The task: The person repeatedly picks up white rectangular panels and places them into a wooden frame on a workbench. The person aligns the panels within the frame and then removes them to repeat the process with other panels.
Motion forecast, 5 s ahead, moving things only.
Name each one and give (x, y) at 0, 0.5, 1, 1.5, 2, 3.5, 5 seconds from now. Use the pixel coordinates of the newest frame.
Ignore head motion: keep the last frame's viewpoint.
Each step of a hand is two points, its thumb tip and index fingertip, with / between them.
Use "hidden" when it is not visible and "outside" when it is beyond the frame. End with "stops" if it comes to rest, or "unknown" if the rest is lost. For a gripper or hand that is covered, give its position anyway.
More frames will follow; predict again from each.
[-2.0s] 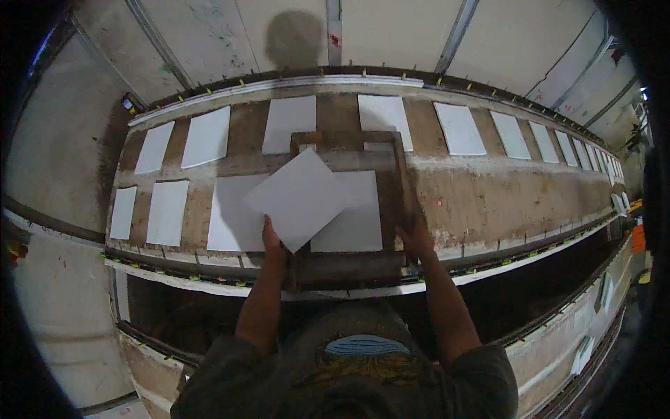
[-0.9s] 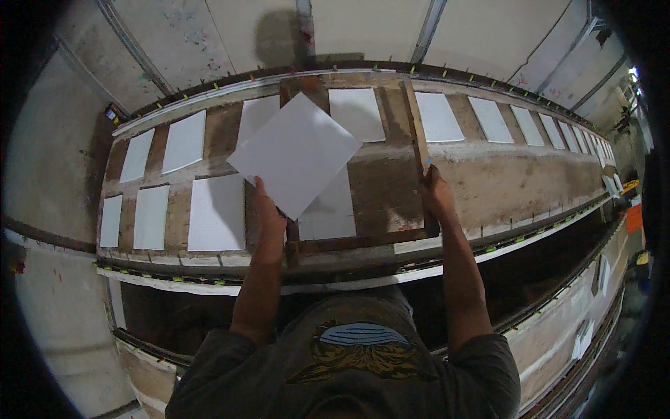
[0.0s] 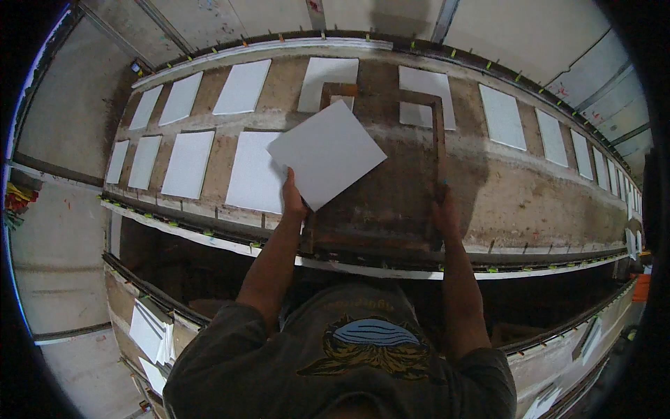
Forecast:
white rectangular panel: (327, 154) (326, 162) (330, 163) (331, 163) (345, 144) (302, 158) (308, 161)
left hand: (289, 167)/(303, 164) (288, 176)/(301, 170) (294, 175)/(306, 171) (298, 175)/(306, 171) (315, 176)/(324, 167) (267, 184)/(283, 175) (274, 188)/(291, 175)
right hand: (431, 201)/(443, 184) (430, 209)/(443, 191) (432, 212)/(446, 195) (433, 208)/(447, 192) (368, 173)/(375, 167) (401, 181)/(418, 171) (357, 189)/(374, 163)

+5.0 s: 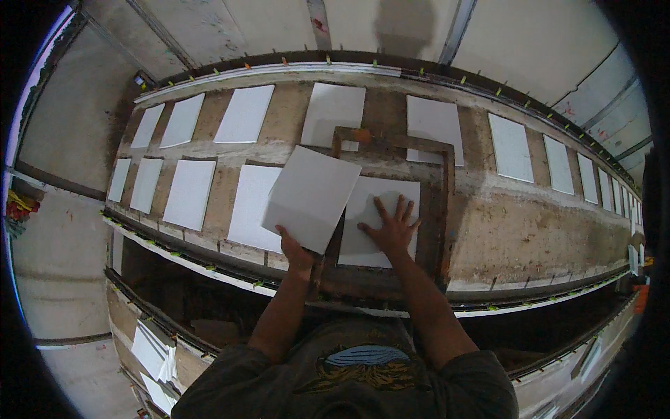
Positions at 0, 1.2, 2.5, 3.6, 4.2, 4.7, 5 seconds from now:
wooden frame: (385, 215) (386, 218) (466, 202) (474, 227) stops
white rectangular panel: (312, 198) (335, 208) (441, 198) (452, 224) (452, 227) (513, 254) (515, 219)
left hand: (277, 226)/(295, 211) (293, 217)/(309, 212) (387, 203)/(396, 194) (403, 231)/(410, 223) (405, 233)/(411, 226) (472, 227)/(462, 218) (453, 210)/(432, 192)
right hand: (362, 227)/(379, 200) (434, 248)/(450, 234) (509, 234)/(518, 222) (513, 254)/(520, 243) (512, 253)/(520, 242) (504, 232)/(518, 200) (516, 207)/(534, 188)

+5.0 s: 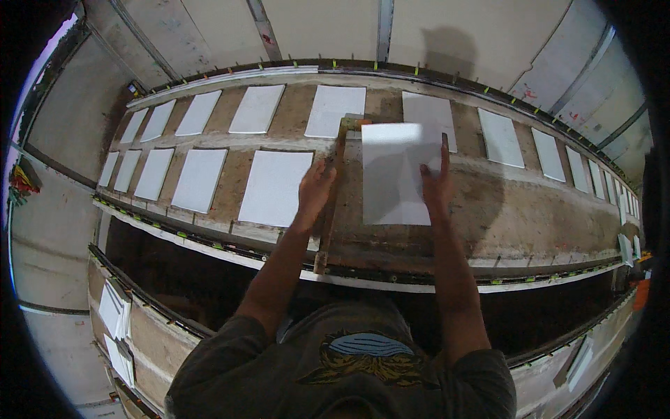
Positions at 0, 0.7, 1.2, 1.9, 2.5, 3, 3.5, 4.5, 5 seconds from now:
wooden frame: (385, 199) (385, 199) (385, 199) (385, 199) (385, 199) (390, 201) (417, 153) (466, 201) (472, 209)
white rectangular panel: (400, 174) (382, 201) stops
left hand: (336, 172)/(322, 161) (352, 214)/(323, 192) (350, 214)/(324, 192) (368, 224)/(357, 184) (364, 216)/(345, 181) (337, 217)/(323, 204) (354, 176)/(341, 158) (419, 222)/(405, 203) (425, 229)/(412, 212)
right hand: (415, 168)/(439, 148) (397, 196)/(419, 184) (396, 198)/(418, 185) (384, 198)/(399, 180) (394, 200)/(410, 179) (439, 235)/(453, 226) (475, 194)/(484, 187) (506, 231)/(513, 223) (510, 239)/(517, 231)

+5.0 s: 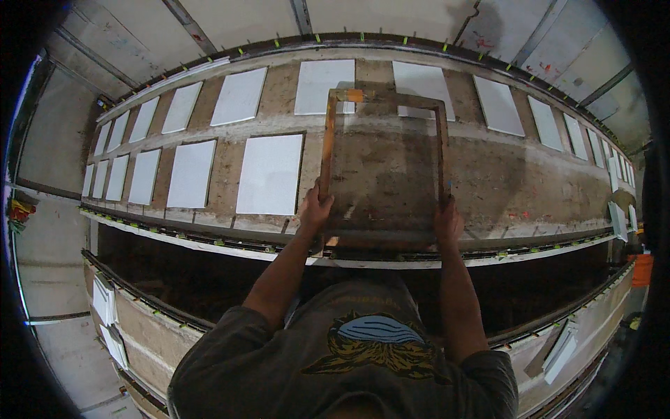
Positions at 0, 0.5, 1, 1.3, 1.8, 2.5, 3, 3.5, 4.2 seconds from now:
wooden frame: (384, 173) (391, 174) (388, 173) (391, 174) (399, 166) stops
left hand: (332, 198)/(317, 182) (340, 199)/(325, 183) (338, 201)/(325, 188) (341, 189)/(320, 171) (465, 203)/(459, 190) (517, 203)/(510, 207) (562, 212)/(554, 212) (592, 226)/(585, 219) (611, 239)/(608, 231)
right hand: (439, 206)/(451, 196) (445, 204)/(455, 197) (443, 207)/(450, 199) (438, 207)/(447, 197) (482, 196)/(490, 189) (523, 209)/(528, 201) (559, 213)/(560, 208) (587, 219)/(587, 217) (612, 230)/(610, 239)

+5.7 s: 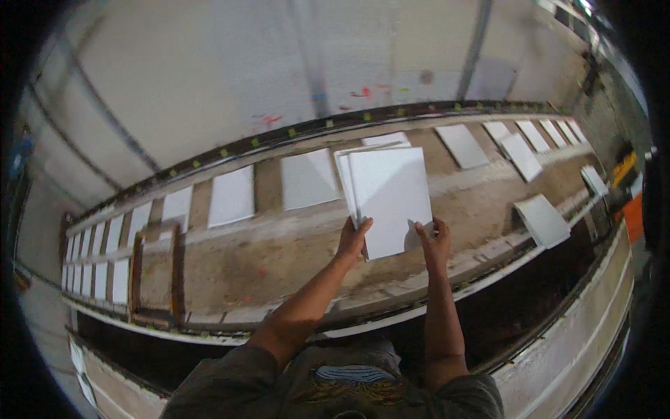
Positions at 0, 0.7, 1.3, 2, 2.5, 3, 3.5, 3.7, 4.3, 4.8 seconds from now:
white rectangular panel: (375, 203) (232, 247) (213, 235) (207, 246) (198, 249) (154, 263) (157, 276) (161, 278) stops
small stack of white panels: (389, 201) (236, 244) (253, 214) (351, 194) (334, 190) stops
left hand: (370, 219)/(365, 215) (216, 262)/(232, 260) (210, 248)/(218, 246) (195, 261)/(202, 261) (188, 264)/(190, 258) (153, 274)/(149, 265) (158, 286)/(155, 278) (162, 287)/(159, 281) stops
right hand: (417, 225)/(434, 218) (282, 248)/(290, 239) (287, 236)/(295, 234) (366, 211)/(370, 212) (230, 251)/(239, 242) (176, 270)/(180, 259) (177, 281)/(180, 271) (177, 282)/(181, 273) stops

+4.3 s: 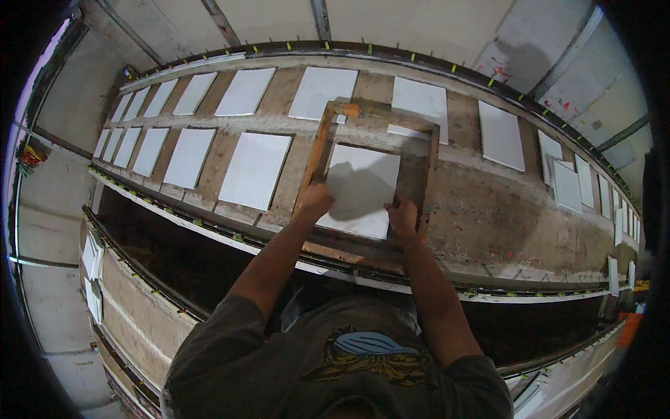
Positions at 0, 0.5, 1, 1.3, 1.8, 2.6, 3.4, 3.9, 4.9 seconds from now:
wooden frame: (368, 184) (368, 184) (368, 184) (368, 184) (368, 184) (377, 172) (462, 202) (468, 207) (471, 207)
left hand: (333, 198)/(328, 192) (331, 201)/(325, 193) (351, 221)/(345, 183) (352, 226)/(344, 186) (348, 209)/(337, 177) (310, 184)/(302, 183) (408, 213)/(398, 214) (413, 220)/(401, 218) (444, 216)/(432, 197)
right hand: (386, 206)/(393, 199) (385, 206)/(392, 194) (372, 197)/(388, 178) (361, 197)/(375, 174) (383, 191)/(399, 171) (426, 216)/(441, 207) (495, 234)/(502, 223) (498, 239)/(505, 225) (506, 234)/(515, 229)

